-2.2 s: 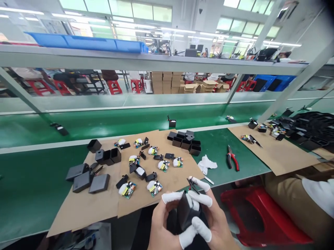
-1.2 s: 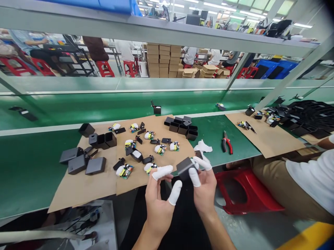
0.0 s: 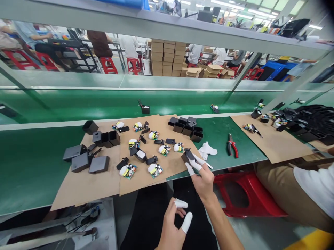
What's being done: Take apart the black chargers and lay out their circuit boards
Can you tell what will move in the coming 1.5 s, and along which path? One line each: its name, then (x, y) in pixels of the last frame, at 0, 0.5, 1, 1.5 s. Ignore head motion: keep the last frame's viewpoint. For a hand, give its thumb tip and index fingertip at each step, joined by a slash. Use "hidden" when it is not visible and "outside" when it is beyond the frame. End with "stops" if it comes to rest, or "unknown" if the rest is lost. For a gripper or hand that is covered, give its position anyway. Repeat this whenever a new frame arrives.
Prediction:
black charger case: (188, 158) (195, 162) (190, 171) (187, 167)
left hand: (188, 212)/(188, 209) (189, 212)/(188, 206) (180, 198)/(175, 184) (187, 180)/(179, 167)
right hand: (187, 167)/(189, 162) (200, 165)/(198, 157) (192, 177)/(201, 165) (191, 175)/(188, 165)

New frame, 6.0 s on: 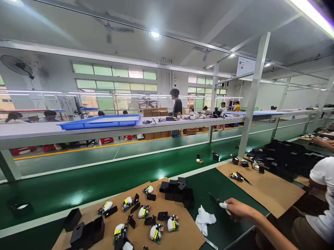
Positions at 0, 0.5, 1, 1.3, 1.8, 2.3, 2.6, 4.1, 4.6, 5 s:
red-handled pliers: (221, 203) (229, 234) outside outside outside outside (217, 247) (217, 198) stops
green circuit board with white putty and plug cover: hidden outside outside outside outside outside (186, 245) (182, 240) stops
green circuit board with white putty and plug cover: (199, 160) (199, 160) (199, 160) (199, 160) (199, 160) (199, 160) (199, 160) (199, 160) (155, 170) (213, 239)
right hand: (217, 204)/(227, 213) (231, 244)/outside outside outside outside outside outside (170, 174)/(173, 173) (150, 166)/(152, 168) (203, 222)/(199, 207)

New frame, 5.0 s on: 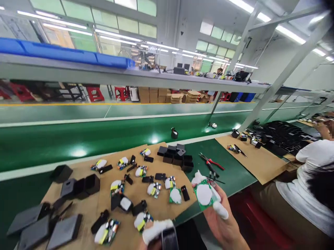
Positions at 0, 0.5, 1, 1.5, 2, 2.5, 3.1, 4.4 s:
green circuit board with white putty and plug cover: (204, 194) outside outside outside outside outside hidden hidden
right hand: (218, 200)/(209, 180) outside/(213, 245) outside outside outside outside/(176, 244) outside/(184, 246) outside/(177, 241)

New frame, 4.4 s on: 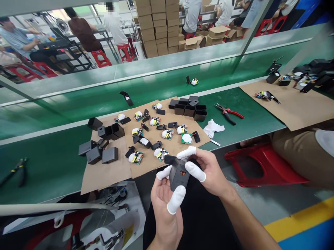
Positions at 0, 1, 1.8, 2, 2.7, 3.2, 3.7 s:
black charger case: (179, 176) (181, 172) (228, 139) (233, 132) (206, 132) (198, 133) (197, 134)
green circuit board with white putty and plug cover: (187, 139) (187, 139) (187, 139) (187, 139) (178, 140) (175, 139) (175, 139)
left hand: (181, 184)/(168, 170) (184, 179)/(172, 165) (215, 157)/(214, 143) (225, 178)/(223, 163) (202, 154)/(195, 141) (204, 181)/(206, 175) (202, 197)/(206, 193)
right hand: (182, 164)/(179, 159) (185, 159)/(182, 154) (219, 139)/(224, 132) (228, 131)/(232, 126) (206, 135)/(207, 128) (198, 136)/(197, 132) (197, 135)/(199, 129)

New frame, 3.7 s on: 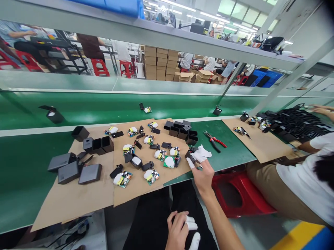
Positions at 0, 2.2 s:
black charger case: (192, 158) (191, 148)
right hand: (192, 160)/(194, 154) (189, 160)/(185, 153)

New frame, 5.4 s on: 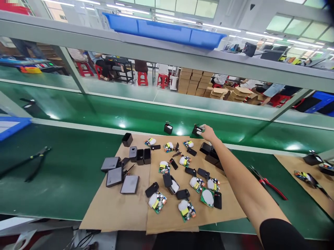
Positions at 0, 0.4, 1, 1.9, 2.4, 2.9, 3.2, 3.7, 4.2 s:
black charger case: (233, 171) (233, 171) (233, 171) (235, 168) (233, 169) outside outside outside outside
right hand: (197, 128)/(199, 126) (232, 174)/(229, 184) outside outside unknown

